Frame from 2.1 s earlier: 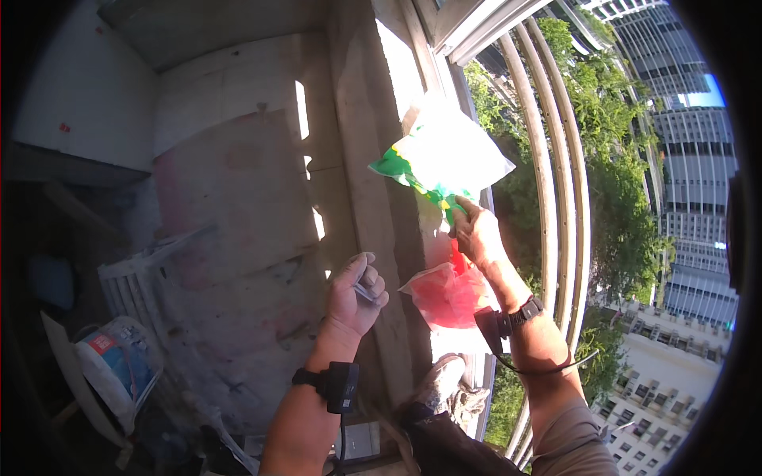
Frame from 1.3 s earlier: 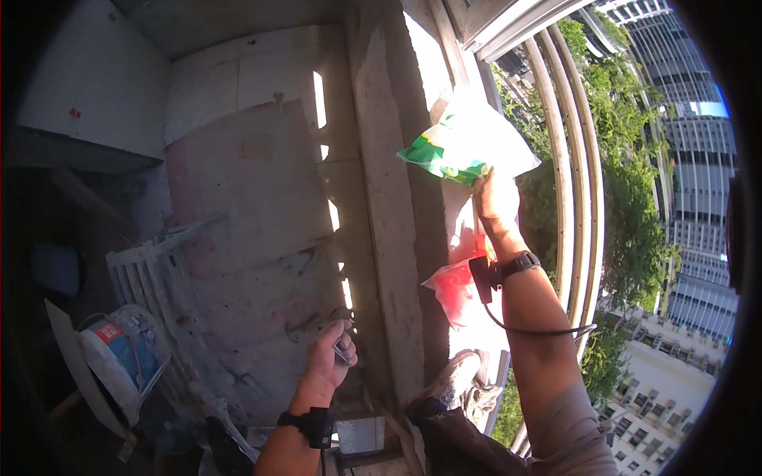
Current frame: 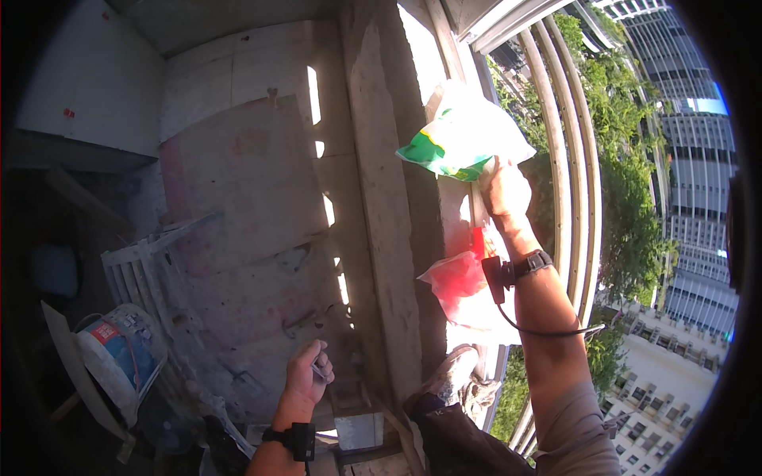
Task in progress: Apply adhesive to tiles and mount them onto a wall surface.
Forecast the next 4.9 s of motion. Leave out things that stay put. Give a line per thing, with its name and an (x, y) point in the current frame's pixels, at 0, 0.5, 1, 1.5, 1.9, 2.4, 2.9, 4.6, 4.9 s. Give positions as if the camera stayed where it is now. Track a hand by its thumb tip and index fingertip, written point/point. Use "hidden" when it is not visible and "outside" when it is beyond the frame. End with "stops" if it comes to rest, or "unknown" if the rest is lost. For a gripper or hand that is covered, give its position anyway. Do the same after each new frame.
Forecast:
bunch of clear leveling clips: (319, 371) (315, 372) (312, 376) (312, 378) (309, 382) (308, 427) outside hidden hidden
left hand: (316, 339)/(322, 345) (311, 342)/(317, 346) (309, 346)/(314, 352) (311, 348)/(316, 354) (308, 354)/(313, 360) (303, 398)/(311, 401) outside unknown
right hand: (488, 165)/(495, 159) (491, 163)/(495, 159) (489, 173)/(496, 177) (489, 169)/(494, 168) (495, 178)/(502, 186) (493, 276)/(495, 289) outside unknown

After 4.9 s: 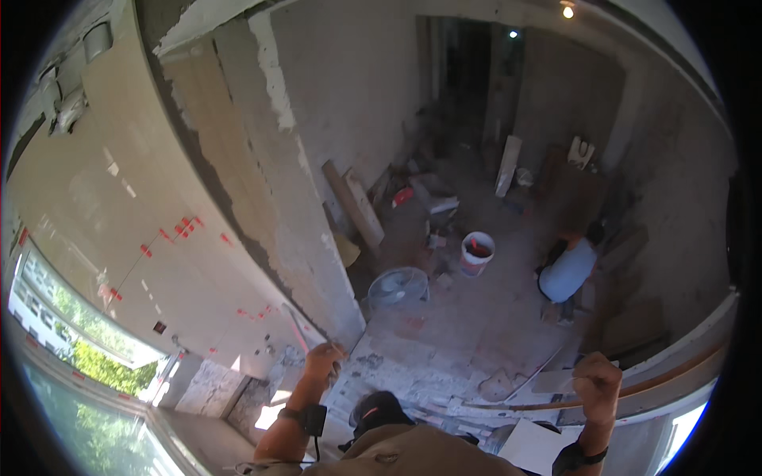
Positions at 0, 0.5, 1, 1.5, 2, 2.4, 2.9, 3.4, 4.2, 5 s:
bunch of clear leveling clips: (335, 364) hidden hidden hidden hidden hidden hidden (344, 152) (334, 138) (338, 167)
left hand: (341, 349)/(343, 347) (397, 323)/(398, 321) (412, 315)/(413, 323) (408, 326)/(407, 333) (404, 332)/(406, 336) (392, 327)/(392, 336) (375, 281)/(376, 286) (351, 149)/(371, 132) (339, 124)/(364, 125) (340, 152)/(363, 157)

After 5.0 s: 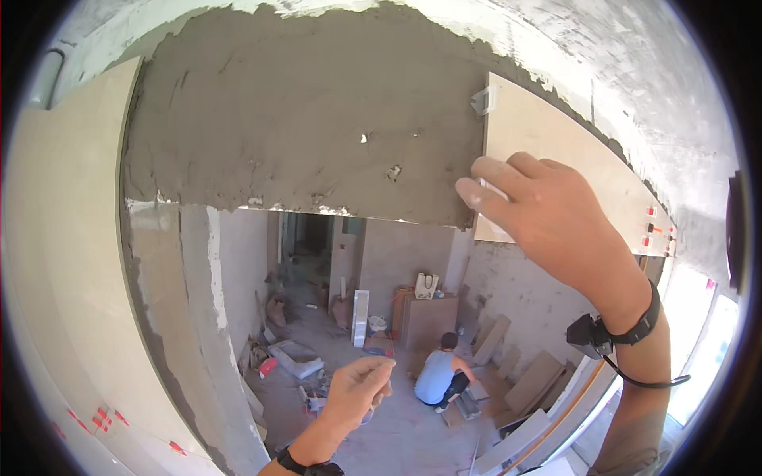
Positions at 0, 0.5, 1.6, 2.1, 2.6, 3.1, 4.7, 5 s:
clear tile leveling clip: hidden hidden (320, 379) (133, 81) (126, 88) stops
left hand: (385, 366)/(393, 364) (365, 349)/(380, 355) (309, 385)/(306, 380) (130, 70)/(121, 76) (124, 76)/(115, 84) (126, 70)/(115, 76) (127, 78)/(112, 85) (128, 77)/(106, 86)
right hand: (512, 209)/(497, 195) (393, 402)/(390, 378) (328, 374)/(332, 374) (314, 407)/(315, 406) (361, 432)/(361, 432) (377, 444)/(379, 447) (391, 456)/(390, 457) (393, 459)/(392, 460)

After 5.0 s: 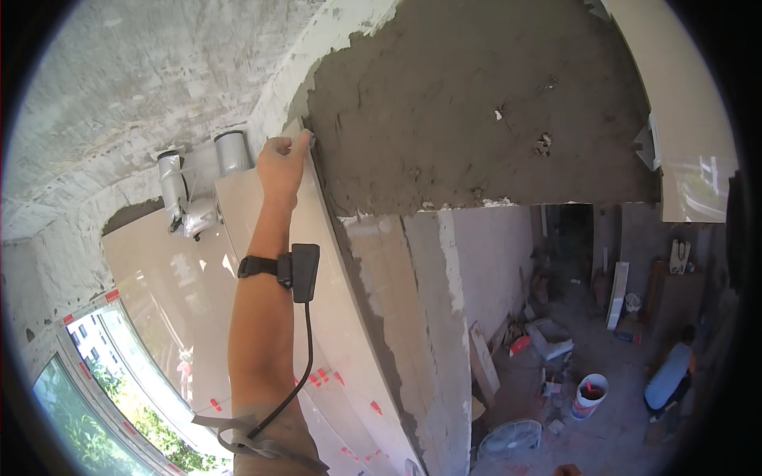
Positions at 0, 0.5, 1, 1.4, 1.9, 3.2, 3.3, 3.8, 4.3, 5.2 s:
clear tile leveling clip: hidden (480, 401) (429, 386) (410, 336) (322, 185) (325, 190) (327, 192) (327, 189) (327, 190) (311, 197)
left hand: (304, 132)/(292, 143) (438, 358)/(447, 347) (424, 346)/(429, 350) (398, 336)/(400, 328) (315, 180)/(311, 186) (326, 194)/(320, 180) (329, 195)/(321, 181) (327, 195)/(322, 182) (331, 202)/(318, 175) (627, 183)/(620, 137)
right hand: (557, 470)/(557, 470) (484, 406)/(486, 389) (427, 388)/(430, 375) (409, 348)/(416, 327) (467, 402)/(466, 401) (528, 425)/(525, 435) (525, 427)/(523, 437) (528, 427)/(527, 435) (540, 436)/(538, 445) (558, 458)/(562, 448)

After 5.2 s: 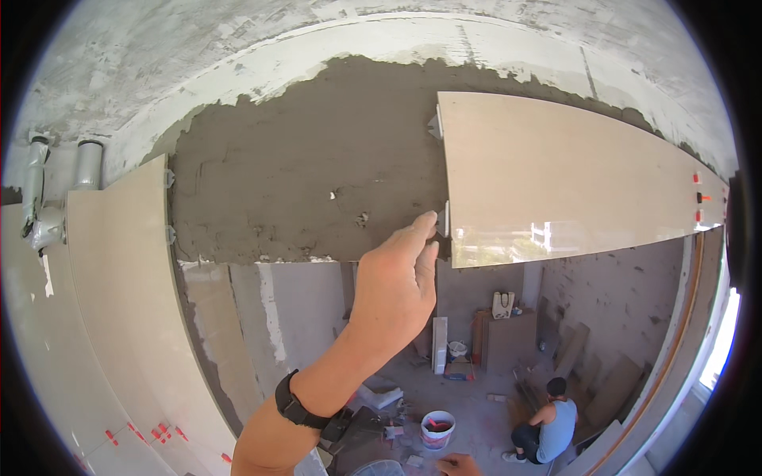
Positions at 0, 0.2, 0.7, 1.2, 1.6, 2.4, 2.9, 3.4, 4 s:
left hand: (431, 245)/(429, 215) (432, 236)/(440, 211) (437, 233)/(447, 211) (433, 231)/(437, 214) (411, 180)/(414, 155) outside outside outside outside
right hand: (433, 473)/(432, 465) outside/(440, 469) (442, 468)/(441, 473) (453, 471)/outside outside/(450, 474) outside unknown

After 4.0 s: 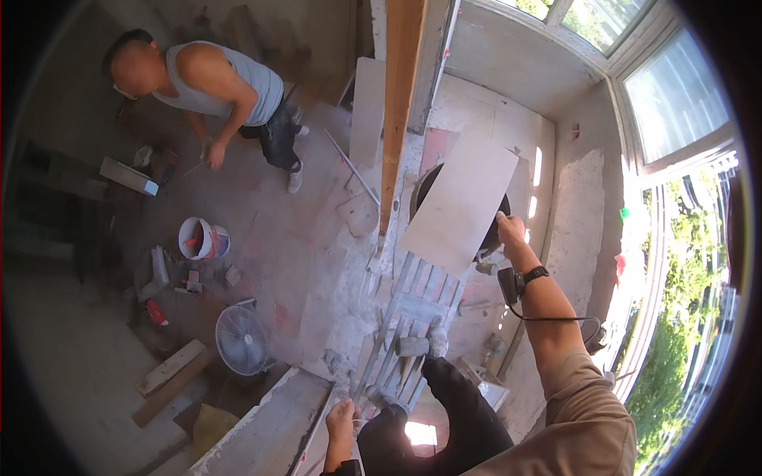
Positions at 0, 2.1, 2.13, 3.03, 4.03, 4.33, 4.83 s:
beige rectangular tile: (461, 203) (416, 388) (409, 389) (363, 444) (430, 402) (444, 391) (335, 415)
left hand: (349, 399)/(353, 401) (361, 396)/(345, 372) (357, 395)/(341, 372) (324, 425)/(303, 400) (344, 458)/(321, 441) (344, 445)/(320, 427) (341, 441)/(321, 420)
right hand: (498, 208)/(497, 224) (469, 375)/(498, 346) (455, 387)/(480, 355) (472, 383)/(479, 344) (473, 352)/(472, 340) unknown

